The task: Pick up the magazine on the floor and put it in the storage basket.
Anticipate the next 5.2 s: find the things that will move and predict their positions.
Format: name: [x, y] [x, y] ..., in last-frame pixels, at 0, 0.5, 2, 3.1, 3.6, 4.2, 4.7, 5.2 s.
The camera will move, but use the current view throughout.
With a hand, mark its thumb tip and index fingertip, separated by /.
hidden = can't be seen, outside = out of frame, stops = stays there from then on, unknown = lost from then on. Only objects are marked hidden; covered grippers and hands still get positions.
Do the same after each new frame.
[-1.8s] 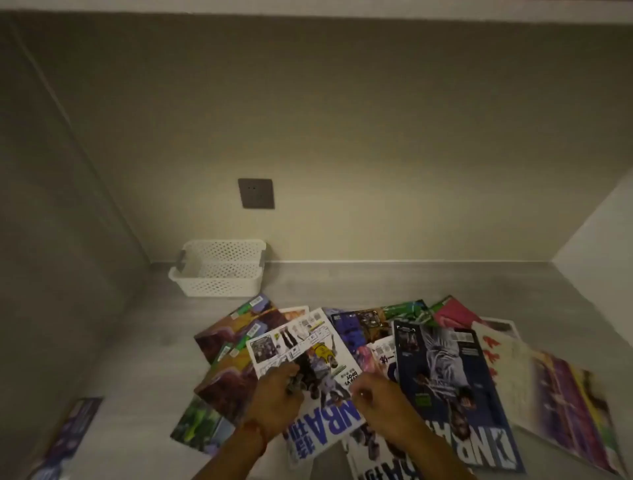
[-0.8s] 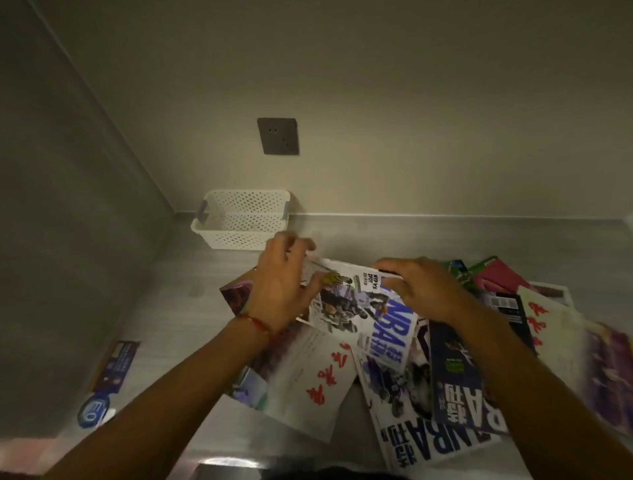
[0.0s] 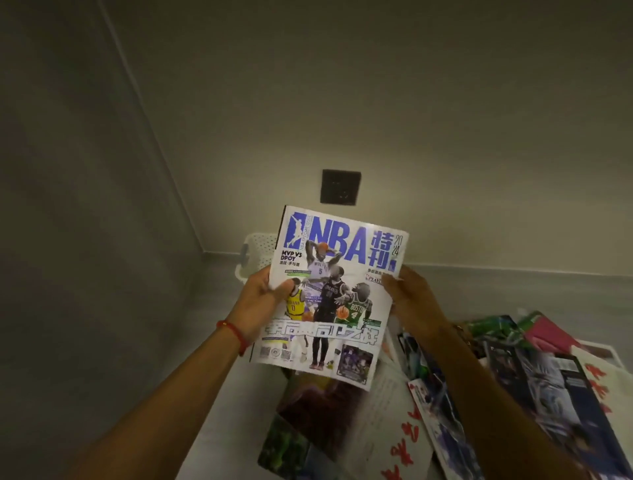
white NBA magazine with blue title: [329, 295] [284, 200] [285, 217] stops
dark blue NBA magazine with Wolves player: [549, 411] [549, 411] [549, 411] [541, 413] [572, 377] [406, 337] [306, 222] [282, 210]
left hand: [294, 280]/[298, 270] [236, 197]/[240, 200] [314, 329]/[316, 327] [435, 452]/[448, 407] [571, 383]/[567, 329] [384, 329]/[391, 313] [259, 214]/[262, 216] [240, 206]/[241, 210]
right hand: [384, 275]/[375, 272] [327, 193]/[330, 186] [390, 352]/[389, 346] [615, 445]/[616, 441] [621, 380]/[605, 350] [479, 317]/[464, 309] [365, 207]/[365, 207] [327, 187]/[330, 192]

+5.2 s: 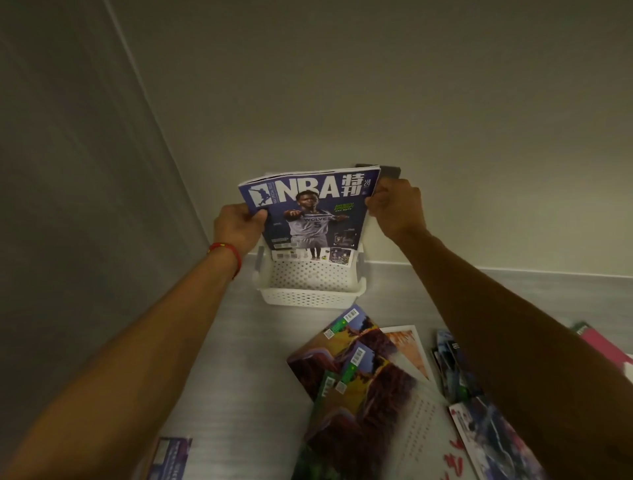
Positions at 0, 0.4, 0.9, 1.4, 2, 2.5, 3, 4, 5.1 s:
dark blue NBA magazine with Wolves player: [312, 212] [313, 225] [308, 217] [306, 220] [306, 220] [306, 220] [306, 220] hidden hidden
white NBA magazine with large number 3: [494, 443] [494, 443] [494, 443] [494, 443] [490, 464] [558, 465] [479, 349] [314, 217] [304, 217]
left hand: [267, 210]/[266, 212] [274, 220]/[273, 224] [278, 235]/[271, 211] [422, 365]/[430, 337] [509, 457]/[509, 409] [599, 431]/[601, 379] [495, 368]/[502, 346] [268, 205]/[266, 199] [308, 245]/[304, 224]
right hand: [370, 189]/[372, 194] [365, 215]/[364, 223] [357, 254]/[361, 236] [520, 392]/[512, 380] [563, 461]/[582, 436] [629, 440]/[619, 427] outside [372, 202]/[373, 199] [416, 297]/[414, 283]

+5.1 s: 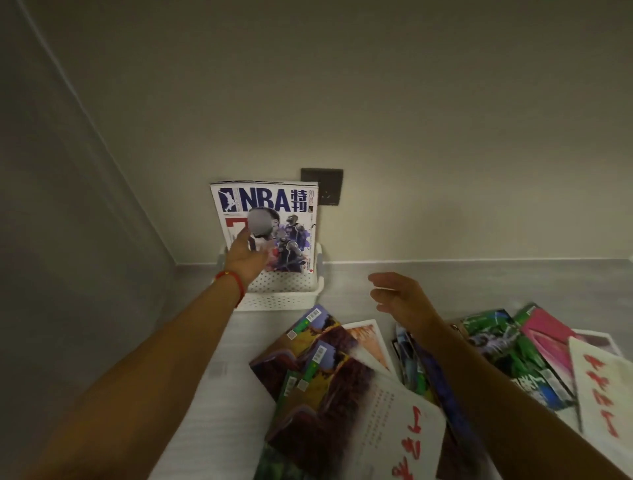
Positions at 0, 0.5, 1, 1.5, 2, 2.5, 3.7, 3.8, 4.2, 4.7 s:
white magazine with purple night scene: [605, 396] [605, 396] [623, 420] [601, 373] [518, 411] [350, 315] [269, 226] [270, 227] [279, 230] [279, 230]
white magazine with maroon landscape: [354, 418] [354, 418] [354, 418] [354, 418] [354, 418] [354, 418] [354, 418] [354, 418] [354, 418] [391, 468]
left hand: [266, 253]/[263, 233] [464, 407]/[469, 380] [508, 450]/[526, 412] outside [565, 400]/[555, 387] [324, 304]/[325, 288] [237, 230]/[230, 234] [246, 234]/[224, 226] [304, 343]/[306, 331] [381, 393]/[390, 355]
right hand: [373, 296]/[371, 283] [598, 422]/[592, 420] outside outside outside/[624, 371] [425, 311]/[423, 314] [340, 292]/[335, 293] [352, 337]/[355, 338] [397, 419]/[403, 386] [417, 402]/[416, 392]

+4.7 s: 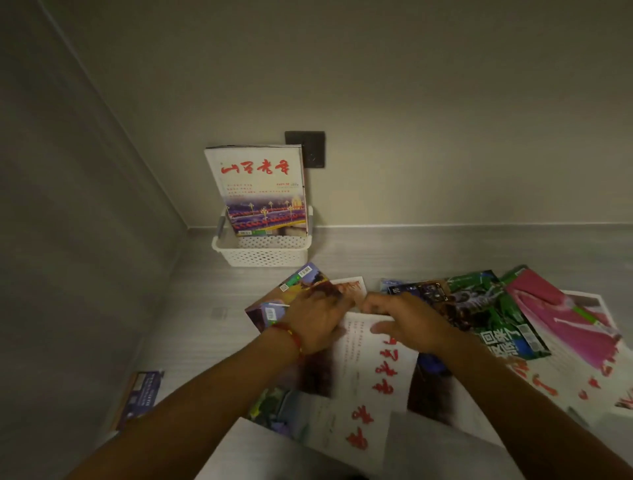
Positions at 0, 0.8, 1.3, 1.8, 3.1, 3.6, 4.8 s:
white magazine with maroon landscape: [341, 376] [286, 255] [231, 177] [230, 185] [264, 196] stops
white magazine with green lotus scene: [292, 418] [292, 418] [292, 418] [292, 418] [333, 371] [315, 301] [256, 199]
left hand: [343, 322]/[355, 293] [243, 246]/[247, 253] [209, 192]/[211, 200] [220, 197]/[222, 205] [329, 341]/[325, 300] [279, 274]/[284, 270] [217, 186]/[217, 192]
right hand: [372, 328]/[370, 319] [340, 239]/[335, 232] [290, 164]/[299, 165] [285, 190]/[290, 182] [366, 337]/[355, 327] [386, 216]/[368, 234] [294, 185]/[296, 183]

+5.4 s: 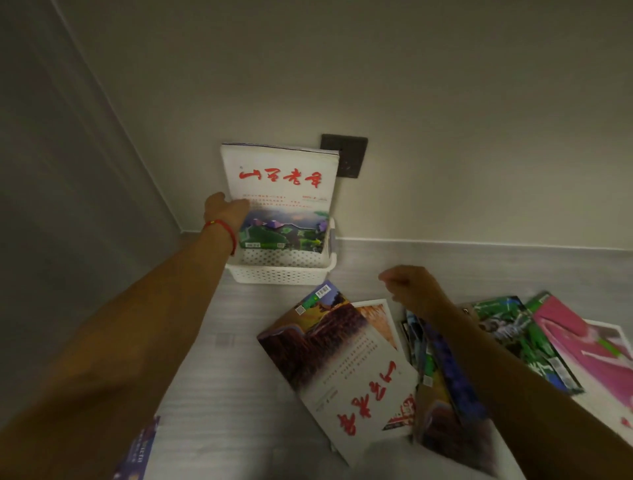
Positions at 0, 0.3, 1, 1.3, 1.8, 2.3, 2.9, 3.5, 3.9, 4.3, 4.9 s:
NBA magazine with green court scene: [500, 346] [500, 346] [496, 360] [515, 371] [522, 336] [458, 325] [326, 228] [282, 196] [287, 215] [283, 207] [245, 193]
left hand: [249, 202]/[232, 199] [303, 277]/[305, 262] [454, 410]/[452, 376] [459, 402]/[456, 382] [535, 371]/[519, 360] [427, 353]/[437, 300] [275, 230]/[274, 221] [226, 191]/[230, 190] [239, 209]/[241, 221] [243, 226]/[236, 212] [450, 386]/[450, 363]
right hand: [391, 282]/[382, 280] [455, 353]/[446, 349] [555, 383]/[578, 386] [591, 395]/[582, 388] [575, 414]/[579, 368] [617, 368]/[553, 352] [396, 230]/[391, 233] [333, 171]/[334, 190] [330, 212]/[326, 213] [341, 232]/[342, 210] [559, 385]/[541, 367]

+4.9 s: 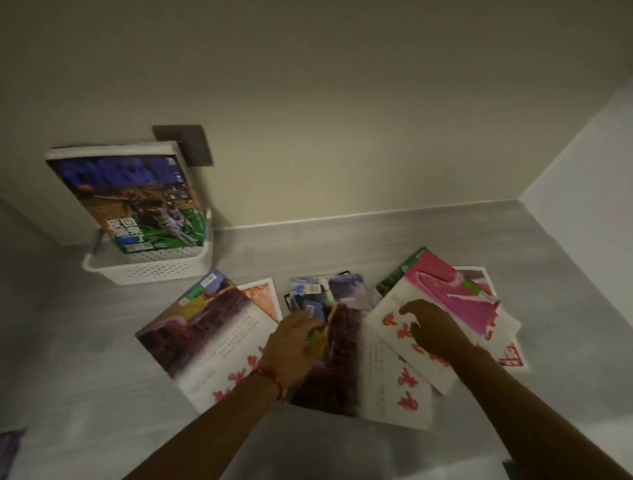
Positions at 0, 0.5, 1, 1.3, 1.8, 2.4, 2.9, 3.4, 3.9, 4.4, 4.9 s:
white magazine with pink landscape: [433, 317] [455, 324] [453, 278] [379, 272] [165, 228] [135, 215] [153, 203] [143, 208] stops
white magazine with maroon landscape: [210, 339] [210, 339] [210, 339] [210, 339] [210, 339] [210, 339] [210, 339] [223, 352] [263, 356] [289, 335] [208, 319]
left hand: [313, 345]/[319, 325] [340, 382]/[350, 352] [378, 343]/[371, 314] [329, 287]/[326, 280] [94, 245]/[100, 243] [82, 222]/[89, 225] [107, 226]/[99, 220] [158, 354]/[175, 328] [235, 323]/[229, 284] [250, 307]/[257, 293] [150, 308]/[154, 296]
right hand: [413, 324]/[401, 312] [416, 336]/[388, 309] [437, 243]/[426, 229] [399, 220]/[392, 212] [235, 217]/[235, 217] [182, 204]/[178, 192] [256, 315]/[261, 310] [266, 349]/[280, 324] [289, 309]/[284, 305] [367, 231]/[361, 242] [251, 277]/[246, 273]

